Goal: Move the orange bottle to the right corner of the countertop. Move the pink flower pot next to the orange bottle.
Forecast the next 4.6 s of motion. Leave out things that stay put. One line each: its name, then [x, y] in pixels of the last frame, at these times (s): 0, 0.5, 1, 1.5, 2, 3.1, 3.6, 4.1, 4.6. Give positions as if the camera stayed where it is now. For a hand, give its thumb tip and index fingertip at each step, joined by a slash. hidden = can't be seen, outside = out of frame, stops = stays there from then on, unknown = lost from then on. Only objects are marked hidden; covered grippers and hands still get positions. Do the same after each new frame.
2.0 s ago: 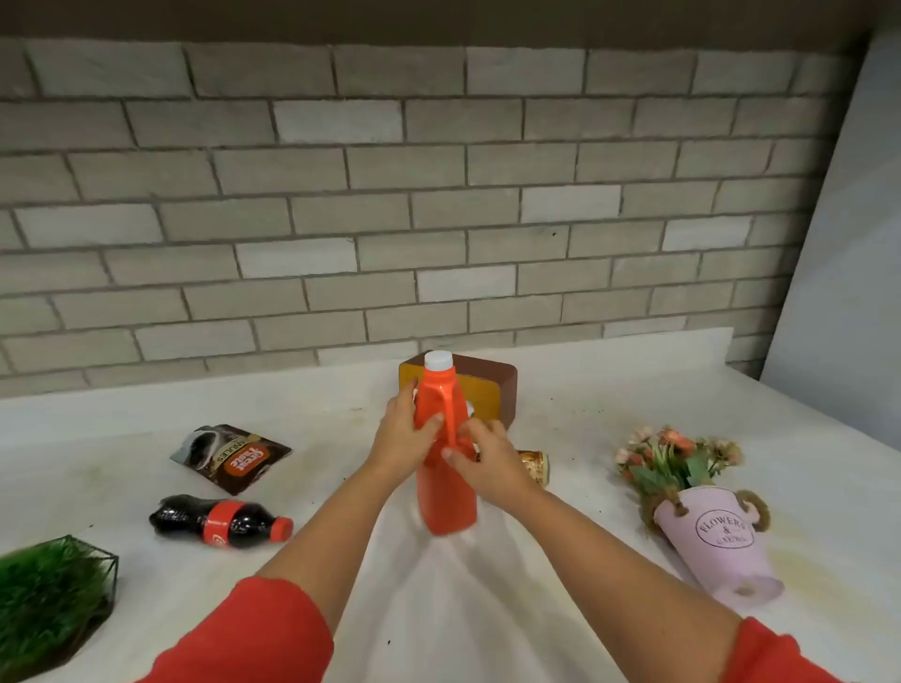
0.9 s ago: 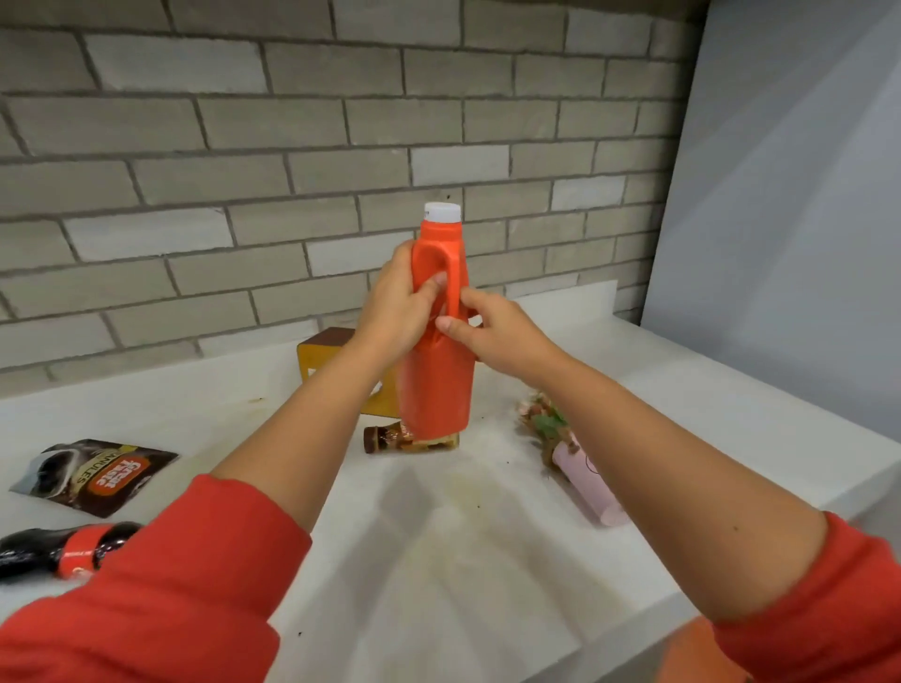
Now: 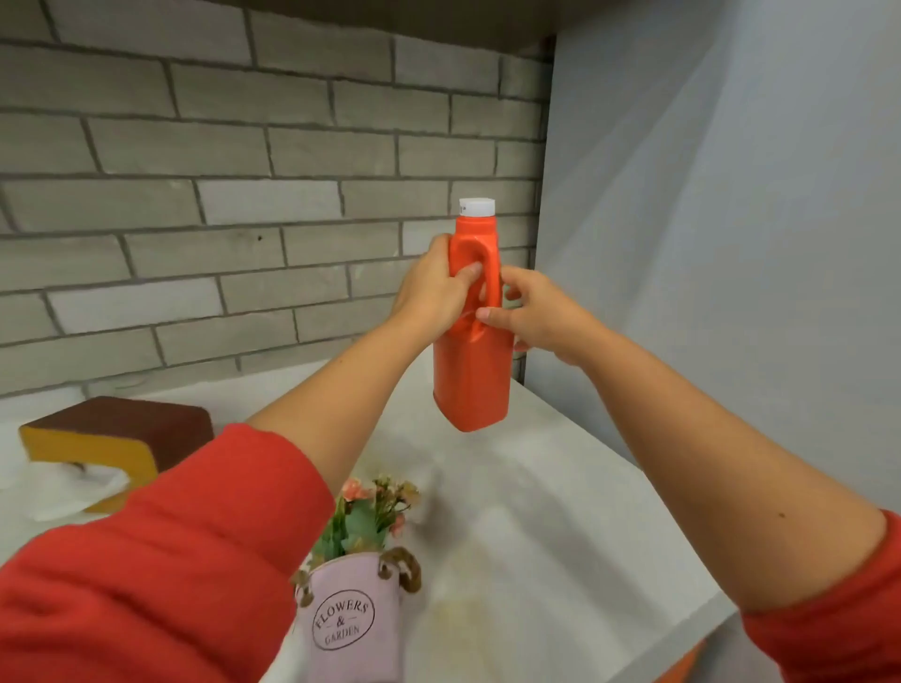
orange bottle with white cap: [473, 321] [502, 332] [492, 332] [493, 337] [490, 335] [488, 320] stops
pink flower pot: [355, 599] [355, 599] [355, 599] [355, 599] [355, 599] [355, 599] [355, 599] [358, 607] [371, 556]
left hand: [476, 259]/[466, 245] [505, 276]/[496, 271] [480, 304]/[479, 315] [480, 312]/[484, 324] [483, 311]/[485, 323] [427, 382]/[428, 393] [357, 516]/[350, 518] [363, 607]/[338, 582] [379, 556]/[348, 532]
right hand: [474, 308]/[474, 293] [512, 293]/[509, 299] [505, 298]/[504, 308] [502, 305]/[501, 311] [498, 306]/[495, 312] [428, 389]/[426, 391] [372, 556]/[374, 533] [362, 642]/[378, 565] [376, 577]/[391, 525]

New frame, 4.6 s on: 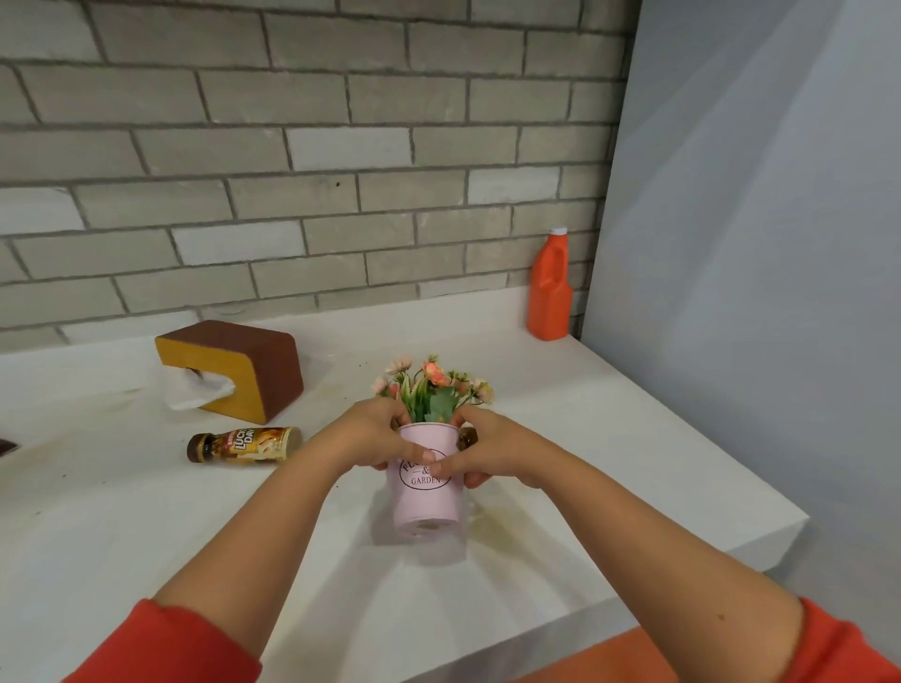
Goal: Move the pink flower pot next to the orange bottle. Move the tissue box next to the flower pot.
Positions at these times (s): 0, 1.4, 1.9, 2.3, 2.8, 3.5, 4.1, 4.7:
pink flower pot: [427, 462] [575, 332] [568, 334] [569, 333] [565, 320] stops
left hand: [434, 458]/[408, 436] [574, 332]/[568, 312] [572, 340]/[562, 307] [576, 340]/[547, 299] [538, 342]/[516, 305] [370, 357]/[362, 341] [236, 350]/[231, 340] [228, 346]/[229, 339]
right hand: [430, 473]/[445, 436] [589, 333]/[586, 315] [579, 341]/[580, 321] [587, 339]/[597, 316] [559, 355]/[559, 344] [419, 378]/[418, 367] [269, 383]/[289, 333] [239, 378]/[266, 330]

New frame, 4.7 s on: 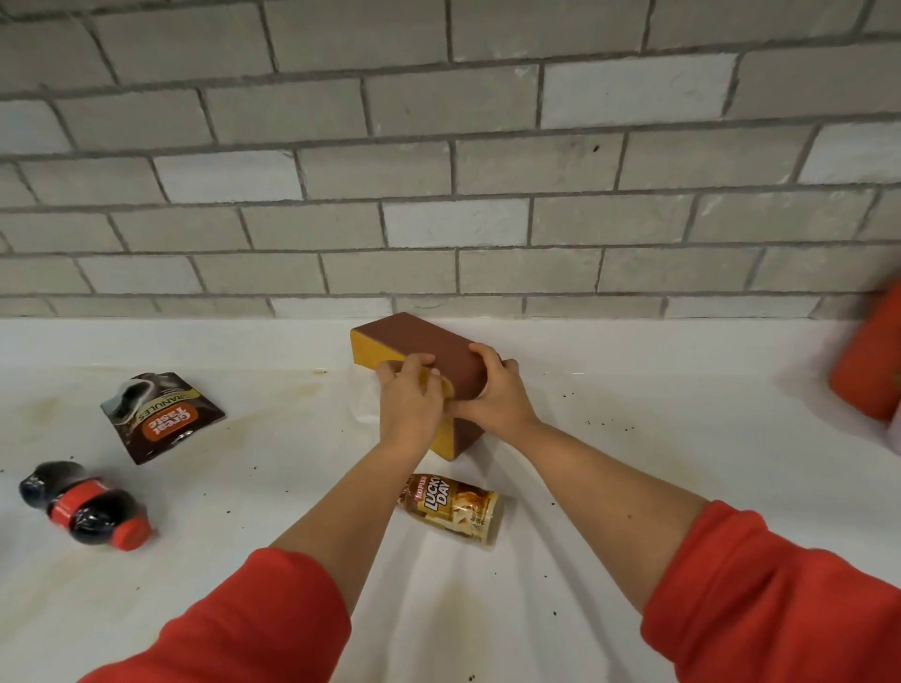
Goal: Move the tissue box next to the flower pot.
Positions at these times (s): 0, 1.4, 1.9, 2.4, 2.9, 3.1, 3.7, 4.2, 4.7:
brown tissue box with yellow lid: [420, 377] [773, 407] outside outside outside outside outside stops
left hand: [430, 365]/[431, 353] [762, 386]/[729, 378] outside outside outside outside outside [702, 530]/[694, 491] [408, 504]/[423, 480]
right hand: [436, 405]/[471, 344] outside outside outside outside outside outside [809, 619]/[816, 623] [503, 523]/[507, 489]

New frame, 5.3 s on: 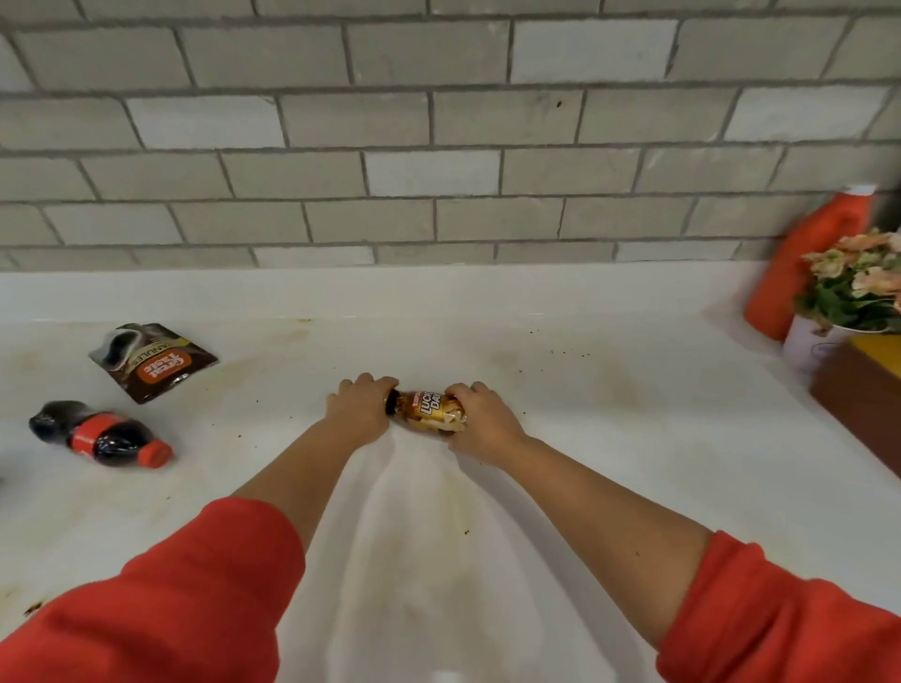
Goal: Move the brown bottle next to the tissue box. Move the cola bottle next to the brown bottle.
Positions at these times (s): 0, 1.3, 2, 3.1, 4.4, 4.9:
small brown coffee bottle: [425, 410] [895, 497] outside outside stops
left hand: [376, 403]/[394, 375] outside outside outside [163, 525]/[189, 493] [60, 476]/[95, 404]
right hand: [451, 436]/[445, 390] [893, 501]/outside outside outside [253, 508]/[248, 507] [169, 475]/[178, 457]

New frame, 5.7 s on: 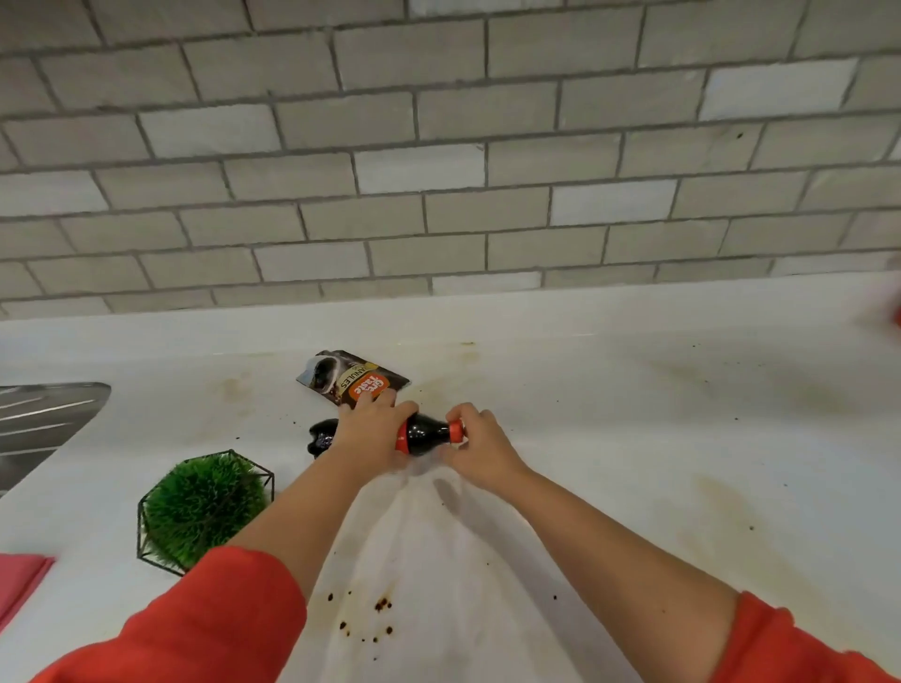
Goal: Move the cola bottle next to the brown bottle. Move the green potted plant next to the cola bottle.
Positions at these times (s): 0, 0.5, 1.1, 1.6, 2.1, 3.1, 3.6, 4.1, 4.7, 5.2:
cola bottle with red cap: [394, 435] [617, 406] outside outside outside outside outside stops
left hand: [411, 451]/[414, 404] [625, 428]/[603, 376] outside outside outside outside outside outside [563, 485]/[548, 511] [362, 489]/[338, 474]
right hand: [441, 446]/[445, 419] [606, 369]/[590, 379] outside outside outside outside outside outside [607, 497]/[599, 484] [429, 526]/[413, 479]

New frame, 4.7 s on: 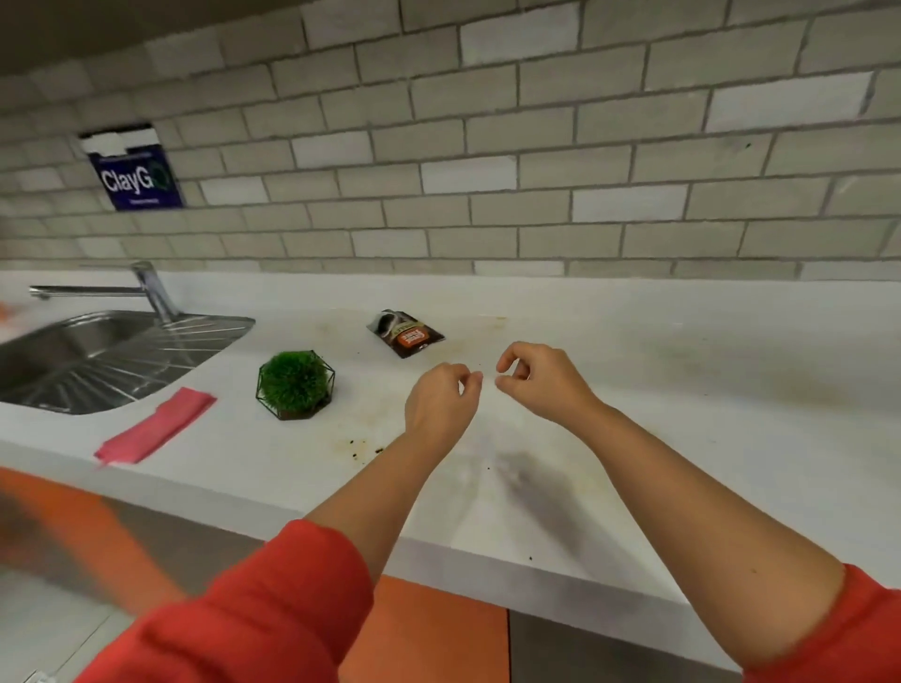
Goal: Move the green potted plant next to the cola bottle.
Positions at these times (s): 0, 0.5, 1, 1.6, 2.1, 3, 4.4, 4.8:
green plant in wire pot: [296, 383] [296, 383] [297, 375] [296, 377] [332, 354] [666, 398] outside outside
left hand: [474, 367]/[469, 387] [372, 368]/[362, 361] [320, 371]/[272, 345] [304, 396]/[288, 347] [342, 363]/[333, 319] [684, 416]/[673, 339] outside outside
right hand: [497, 375]/[497, 370] [405, 396]/[407, 374] [331, 408]/[345, 354] [295, 407]/[315, 358] [336, 378]/[354, 337] [665, 431]/[698, 377] outside outside

